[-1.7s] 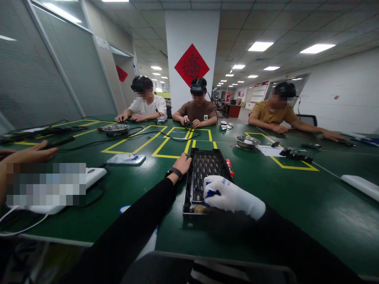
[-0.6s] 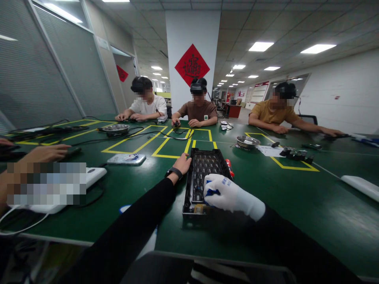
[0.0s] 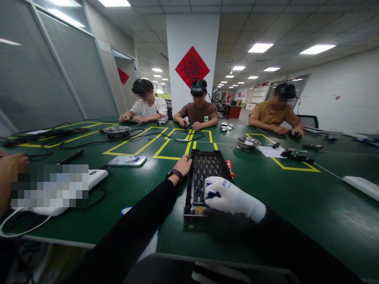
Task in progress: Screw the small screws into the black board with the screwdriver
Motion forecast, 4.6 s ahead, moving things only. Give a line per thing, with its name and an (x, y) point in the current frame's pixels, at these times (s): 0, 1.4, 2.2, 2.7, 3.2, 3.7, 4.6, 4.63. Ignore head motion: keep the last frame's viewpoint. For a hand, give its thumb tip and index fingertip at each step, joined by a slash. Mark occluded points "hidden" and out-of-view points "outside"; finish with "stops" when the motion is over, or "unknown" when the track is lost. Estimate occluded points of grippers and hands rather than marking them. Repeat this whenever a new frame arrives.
right hand: (209, 200)/(210, 204) (209, 199)/(210, 204) (209, 200)/(209, 205) (204, 198)/(212, 204) (222, 166)/(209, 184) (208, 206)/(211, 204) (218, 165)/(217, 157) (217, 168)/(215, 161)

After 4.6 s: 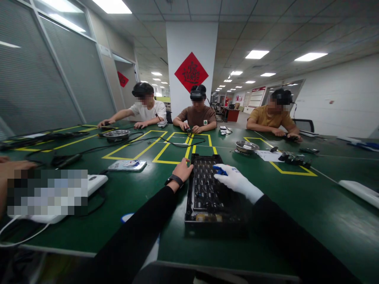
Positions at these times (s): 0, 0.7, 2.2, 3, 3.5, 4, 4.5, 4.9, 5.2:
left hand: (192, 165)/(189, 162) (210, 173)/(210, 174) (209, 169)/(207, 174) (209, 170)/(208, 171) stops

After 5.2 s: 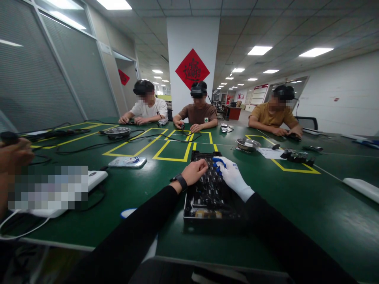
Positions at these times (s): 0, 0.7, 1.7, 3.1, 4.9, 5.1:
left hand: (207, 168)/(206, 170) (207, 168)/(207, 169) (207, 168)/(207, 170) (197, 163)/(191, 169) (193, 164)/(190, 169) (193, 164)/(190, 169)
right hand: (220, 163)/(214, 158) (216, 169)/(215, 165) (213, 168)/(212, 167) (199, 210)/(196, 208) unknown

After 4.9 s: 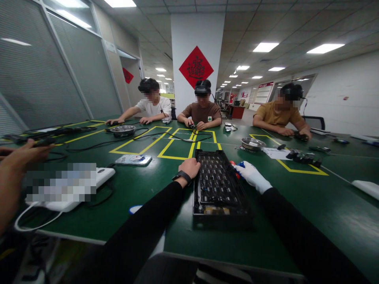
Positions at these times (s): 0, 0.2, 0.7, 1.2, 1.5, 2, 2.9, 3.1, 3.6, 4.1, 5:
red and black screwdriver: (235, 168) (235, 169) (243, 166) (237, 153) (219, 159) (220, 163) (219, 160) (217, 160) (215, 165) stops
left hand: (198, 163)/(195, 168) (198, 163)/(195, 167) (199, 162)/(195, 167) (203, 154)/(199, 163) (203, 140)/(205, 159) (217, 191)/(205, 191) (216, 197)/(212, 193) (216, 196)/(213, 192) (217, 197)/(210, 194) stops

